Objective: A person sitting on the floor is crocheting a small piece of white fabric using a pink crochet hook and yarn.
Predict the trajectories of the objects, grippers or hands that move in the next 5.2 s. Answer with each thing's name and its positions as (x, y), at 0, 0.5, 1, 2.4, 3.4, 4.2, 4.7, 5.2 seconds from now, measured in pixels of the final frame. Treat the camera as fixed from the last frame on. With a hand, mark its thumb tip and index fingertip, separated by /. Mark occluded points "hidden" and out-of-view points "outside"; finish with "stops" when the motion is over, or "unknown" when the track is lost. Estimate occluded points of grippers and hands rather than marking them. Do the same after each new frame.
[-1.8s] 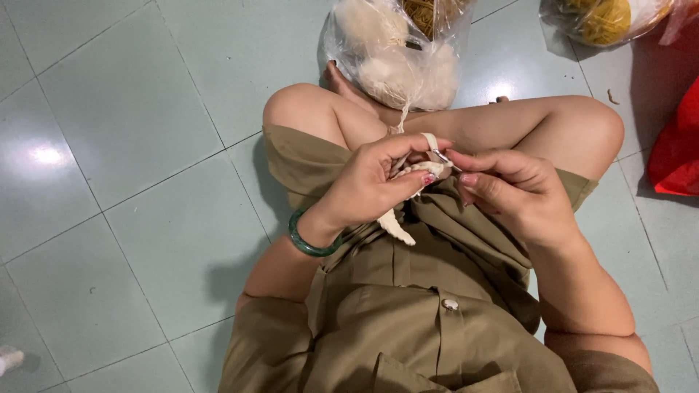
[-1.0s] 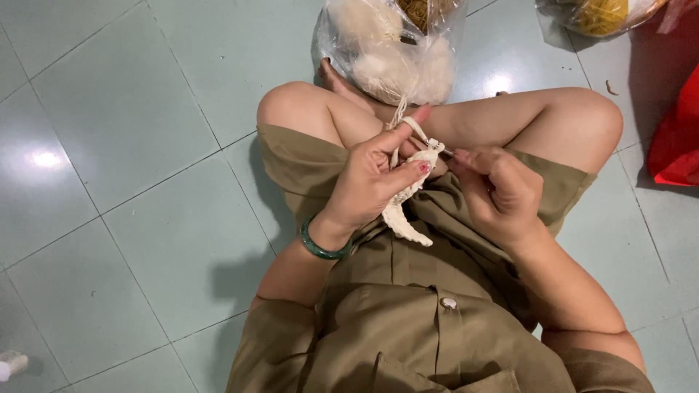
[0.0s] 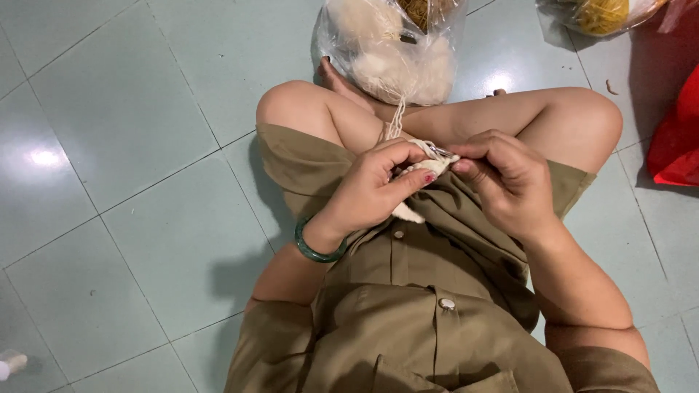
white crocheted strip with yarn: (413, 186) (411, 174) (401, 200) (408, 169) (424, 150) (420, 169) (412, 159) (411, 172)
pink crochet hook: (454, 158) (457, 152) (455, 165) (475, 170) hidden hidden (462, 163) (479, 165)
left hand: (436, 177)/(433, 170) (435, 171)/(439, 155) (434, 177)/(431, 117) (419, 171)/(427, 124) (418, 150)/(431, 127) (434, 166)/(424, 103) (418, 164)/(434, 135) (440, 177)/(452, 167)
right hand: (452, 164)/(451, 153) (453, 158)/(451, 151) (452, 174)/(445, 153) (483, 166)/(450, 151) (469, 170)/(448, 140) (465, 155)/(448, 140) (491, 190)/(458, 156) (487, 177)/(467, 138)

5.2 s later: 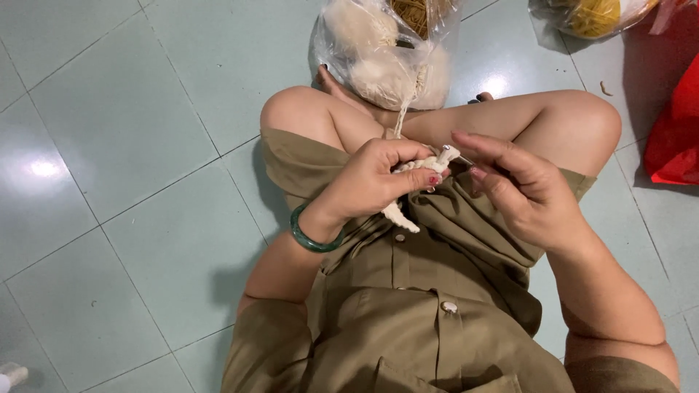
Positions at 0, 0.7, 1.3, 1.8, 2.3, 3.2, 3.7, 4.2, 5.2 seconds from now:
white crocheted strip with yarn: (406, 175) (427, 149) (426, 160) (393, 195) (384, 195) (378, 197) (373, 196) (402, 189) (400, 186)
pink crochet hook: (473, 166) (464, 176) (459, 151) (465, 158) (463, 156) (463, 164) (462, 166) (461, 181) (460, 164)
left hand: (434, 179)/(446, 169) (419, 197)/(432, 136) (453, 161)/(449, 120) (431, 163)/(424, 111) (422, 162)/(420, 114) (417, 164)/(425, 123) (413, 163)/(424, 128) (426, 182)/(415, 191) (430, 186)/(435, 136)
right hand: (481, 178)/(461, 140) (484, 189)/(457, 162) (474, 159)/(465, 139) (463, 163)/(475, 139) (473, 155)/(466, 156) (476, 161)/(471, 167) (473, 163)/(470, 170) (469, 184)/(450, 159) (472, 173)/(459, 151)

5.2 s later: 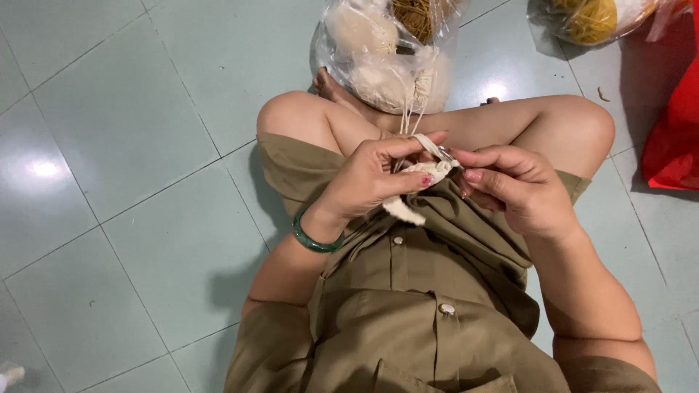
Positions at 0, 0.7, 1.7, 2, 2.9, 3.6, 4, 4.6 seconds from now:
white crocheted strip with yarn: (404, 188) (431, 193) (408, 172) (412, 184) (440, 158) (435, 143) (440, 139) (431, 140)
pink crochet hook: (463, 167) (466, 185) (456, 131) (459, 130) (495, 92) (505, 96) (513, 98) (502, 113)
left hand: (434, 188)/(440, 139) (421, 204)/(445, 174) (426, 154)/(411, 81) (439, 157)/(417, 80) (435, 200)/(438, 127) (388, 169)/(391, 167) (404, 156)/(418, 143) (389, 155)/(400, 150)
right hand: (475, 176)/(463, 154) (488, 197)/(467, 179) (435, 143)/(440, 136) (442, 136)/(446, 136) (472, 91)/(479, 99) (486, 102)/(493, 116) (483, 104)/(490, 105) (468, 137)/(477, 118)

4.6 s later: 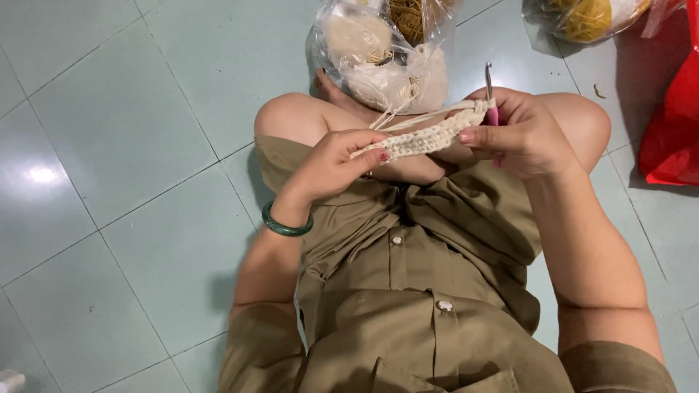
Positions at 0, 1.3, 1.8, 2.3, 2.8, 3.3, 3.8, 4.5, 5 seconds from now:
white crocheted strip with yarn: (424, 140) (411, 146) (421, 166) (414, 200) (420, 179) (394, 175) (381, 182) (409, 154) (417, 135)
pink crochet hook: (493, 111) (474, 127) (471, 146) (468, 173) (458, 152) (447, 142) (446, 167) (473, 152) (471, 153)
left hand: (382, 156)/(393, 151) (373, 162)/(378, 153) (386, 184)/(372, 99) (370, 142)/(380, 109) (395, 196)/(410, 167) (436, 164)/(429, 119) (408, 177)/(423, 146) (418, 151)/(427, 119) (430, 141)/(421, 117)
right hand: (461, 136)/(468, 117) (448, 160)/(441, 131) (444, 177)/(434, 151) (448, 203)/(424, 181) (441, 177)/(440, 171) (455, 147)/(441, 109) (477, 176)/(449, 163) (462, 143)/(455, 141) (444, 130)/(442, 139)

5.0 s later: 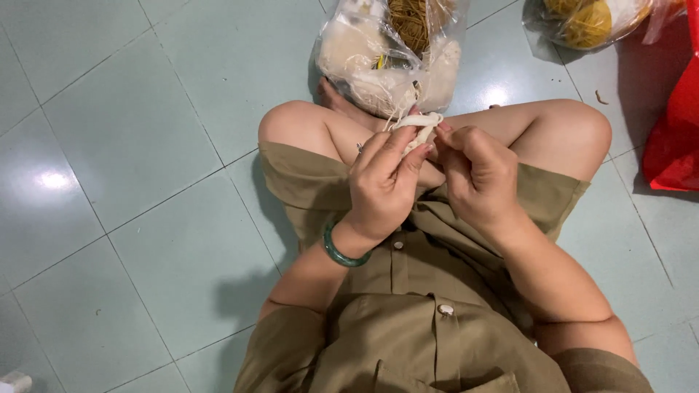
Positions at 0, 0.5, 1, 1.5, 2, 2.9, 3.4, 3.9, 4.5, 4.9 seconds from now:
white crocheted strip with yarn: (417, 142) (391, 171) (394, 157) (399, 156) (405, 169) (426, 178) (418, 178) (408, 176) (404, 166) (427, 162)
pink crochet hook: (471, 159) (469, 160) (467, 161) (459, 165) (468, 168) (467, 185) (465, 185) (455, 173) (448, 172) (447, 170)
left hand: (430, 147)/(421, 124) (421, 158)/(410, 123) (416, 164)/(424, 138) (411, 159)/(425, 139) (426, 176)/(432, 150) (431, 178)/(443, 159) (425, 177)/(443, 162) (428, 180)/(440, 137) (439, 174)/(439, 138) (438, 168)/(443, 134)
right hand: (444, 136)/(442, 146) (439, 143)/(441, 145) (476, 156)/(446, 151) (472, 166)/(449, 152) (473, 177)/(464, 146) (452, 184)/(476, 171) (453, 187)/(472, 158) (455, 173)/(446, 167) (448, 173)/(445, 139) (452, 169)/(446, 161)

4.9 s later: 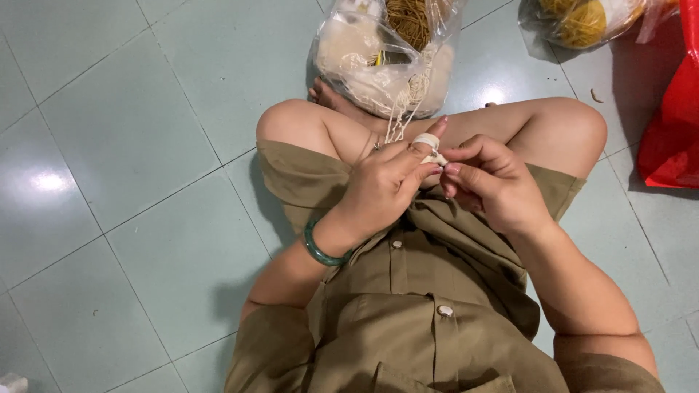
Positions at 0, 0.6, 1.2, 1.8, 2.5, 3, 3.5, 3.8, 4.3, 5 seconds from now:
white crocheted strip with yarn: (430, 159) (395, 184) (389, 181) (406, 177) (397, 175) (413, 169) (424, 163) (404, 171) (435, 167) (422, 169)
pink crochet hook: (450, 168) (457, 161) (464, 171) (460, 174) (446, 177) (439, 158) (457, 163) (468, 166) (480, 181) (475, 171)
left hand: (442, 165)/(447, 131) (428, 161)/(420, 113) (424, 175)/(437, 134) (434, 188)/(443, 145) (418, 177)/(435, 159) (419, 164)/(432, 147) (444, 155)/(435, 118) (428, 174)/(431, 136) (433, 163)/(432, 155) (441, 173)/(440, 169)
right hand: (455, 167)/(449, 159) (457, 166)/(463, 156) (469, 168)/(476, 179) (459, 180)/(445, 156) (476, 186)/(448, 174) (472, 179)/(450, 160) (452, 152)/(452, 157) (473, 166)/(446, 157) (480, 181)/(451, 176) (471, 178)/(469, 143)

